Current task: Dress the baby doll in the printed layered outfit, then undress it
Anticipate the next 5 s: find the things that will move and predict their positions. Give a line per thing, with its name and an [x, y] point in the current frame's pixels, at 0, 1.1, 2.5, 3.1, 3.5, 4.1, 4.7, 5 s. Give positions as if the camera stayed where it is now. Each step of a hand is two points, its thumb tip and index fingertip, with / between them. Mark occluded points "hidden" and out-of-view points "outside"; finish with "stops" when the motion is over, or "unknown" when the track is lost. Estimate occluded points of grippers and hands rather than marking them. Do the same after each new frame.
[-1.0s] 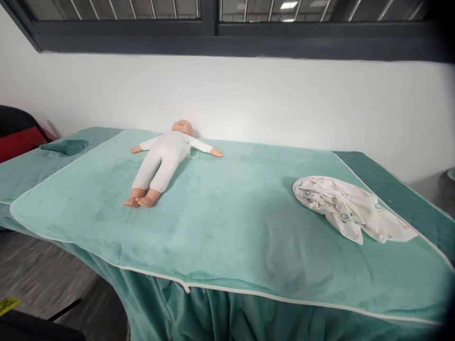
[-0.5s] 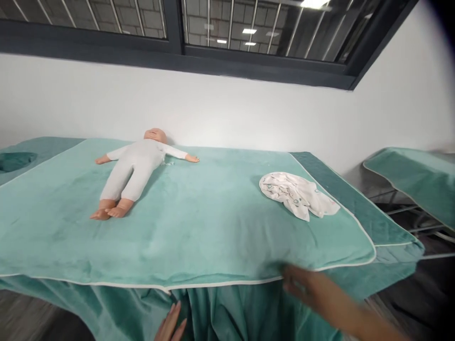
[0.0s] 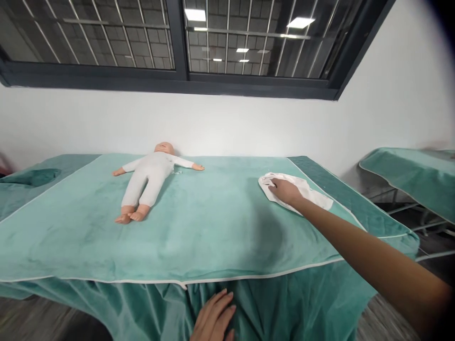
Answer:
white printed baby shirt: [302, 193] [231, 217] [209, 215] [211, 214] [211, 216] [217, 221] [220, 215] [225, 227]
crumpled printed baby garment: [279, 190] [205, 217] [308, 204] [301, 212] [312, 217] stops
left hand: [233, 331]/[237, 312] [197, 221]/[200, 216] [204, 214]/[207, 207] [187, 205]/[189, 203] [194, 201]/[201, 203] [181, 212]/[189, 208] [161, 195]/[164, 181] [155, 196]/[160, 184]
right hand: [270, 187]/[271, 187] [229, 219]/[222, 221] [298, 202]/[304, 197] [290, 210]/[296, 197] [229, 211]/[225, 195] [246, 193]/[236, 184] [263, 191]/[253, 184] [273, 192]/[266, 186]

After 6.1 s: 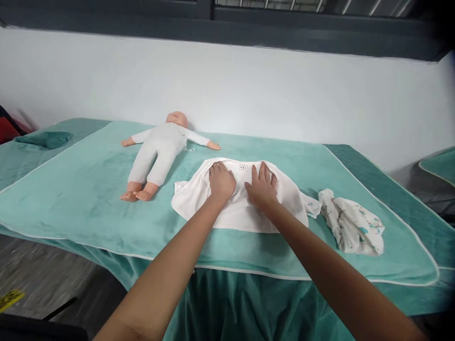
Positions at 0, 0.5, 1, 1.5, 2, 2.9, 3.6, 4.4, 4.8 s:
white printed baby shirt: [242, 196] [238, 189] [240, 182] [239, 178] [240, 179] [240, 183] stops
left hand: [228, 172]/[220, 164] [226, 163]/[215, 155] [229, 159]/[217, 151] [229, 158]/[216, 150] [229, 158]/[216, 151] [230, 169]/[220, 161] [231, 175]/[222, 166] [232, 175]/[223, 165] [235, 175]/[223, 164]
right hand: [248, 183]/[254, 167] [240, 169]/[251, 156] [245, 164]/[254, 153] [244, 162]/[253, 150] [244, 162]/[252, 154] [244, 168]/[244, 162] [247, 211]/[247, 195] [250, 217]/[251, 217] [217, 203]/[212, 197]

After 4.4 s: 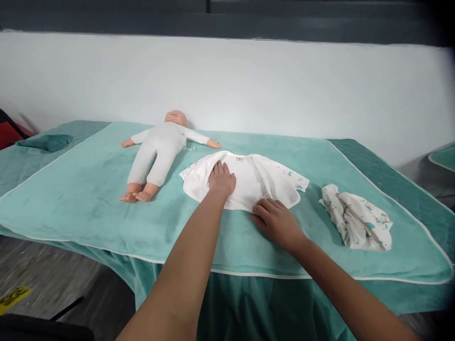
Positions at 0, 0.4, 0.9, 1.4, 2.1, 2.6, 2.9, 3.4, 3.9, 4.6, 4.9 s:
right hand: [252, 216]/[254, 215] [218, 202]/[213, 196] [212, 215]/[209, 216] [284, 191]/[288, 182] [312, 167]/[316, 161] [291, 175]/[290, 169] [291, 176]/[291, 170] [293, 180]/[292, 174] [292, 182]/[288, 174] [272, 214]/[261, 206] [275, 206]/[270, 211]

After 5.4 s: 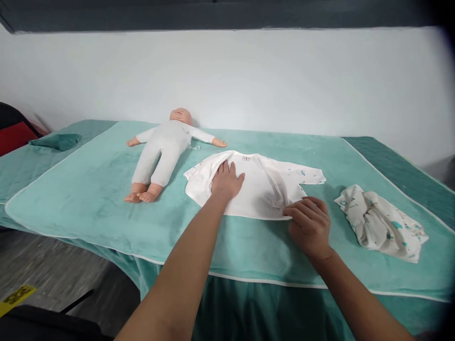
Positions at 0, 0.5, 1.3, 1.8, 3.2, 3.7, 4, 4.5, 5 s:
baby doll in white bodysuit: [169, 138] [169, 138] [169, 138] [169, 138] [170, 143] [188, 140] [237, 157] [254, 175] [252, 179]
left hand: [243, 173]/[232, 162] [241, 172]/[232, 162] [244, 190]/[235, 177] [246, 209]/[237, 191] [147, 145]/[155, 144] [163, 146]/[173, 142] [220, 168]/[220, 156] [241, 190]/[234, 176] [237, 191]/[230, 179]
right hand: [297, 215]/[285, 218] [247, 176]/[255, 166] [249, 187]/[259, 176] [250, 205]/[258, 189] [180, 121]/[191, 128] [189, 113]/[199, 120] [240, 122]/[247, 125] [262, 143]/[265, 141] [210, 171]/[214, 165]

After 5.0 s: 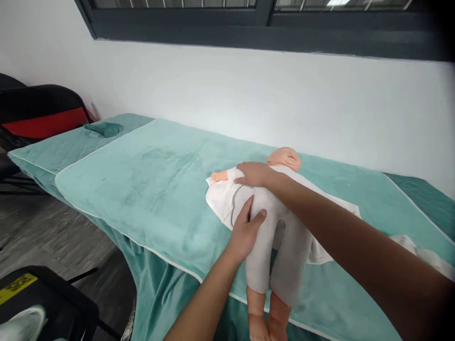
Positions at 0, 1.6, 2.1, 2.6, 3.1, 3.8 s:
baby doll in white bodysuit: [279, 199] [291, 205] [295, 195] [282, 193] stops
white printed baby shirt: [231, 202] [263, 187] [259, 187] [258, 189] [271, 194] [259, 194]
left hand: [264, 209]/[256, 194] [286, 177]/[281, 178] [286, 164]/[284, 170] [290, 169]/[285, 174] [273, 185]/[268, 194] [241, 232]/[244, 231]
right hand: [235, 180]/[239, 175] [286, 173]/[281, 171] [324, 199]/[321, 201] [307, 194]/[307, 191] stops

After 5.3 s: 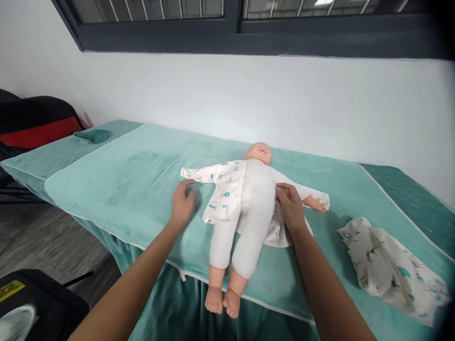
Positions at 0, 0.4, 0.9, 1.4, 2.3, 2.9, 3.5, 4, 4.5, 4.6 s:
baby doll in white bodysuit: [254, 188] [254, 188] [250, 186] [249, 183] [247, 185] [250, 184] [246, 186] [246, 183] [242, 181] [241, 179]
white printed baby shirt: [229, 189] [229, 189] [224, 188] [225, 186] [275, 215] [277, 216] [277, 216] [280, 210] [282, 204] [284, 204]
left hand: [193, 188]/[196, 181] [210, 226]/[212, 203] [207, 212]/[211, 203] [208, 215]/[206, 207] [220, 214]/[221, 198] [240, 187]/[246, 176] [261, 168]/[258, 159] [283, 183]/[292, 179] [281, 174]/[288, 172] [280, 171]/[286, 169]
right hand: [277, 188]/[277, 186] [278, 186]/[276, 193] [268, 195]/[271, 200] [268, 196]/[268, 190] [306, 194]/[303, 187] [305, 184]/[300, 186] [290, 190]/[290, 185] unknown

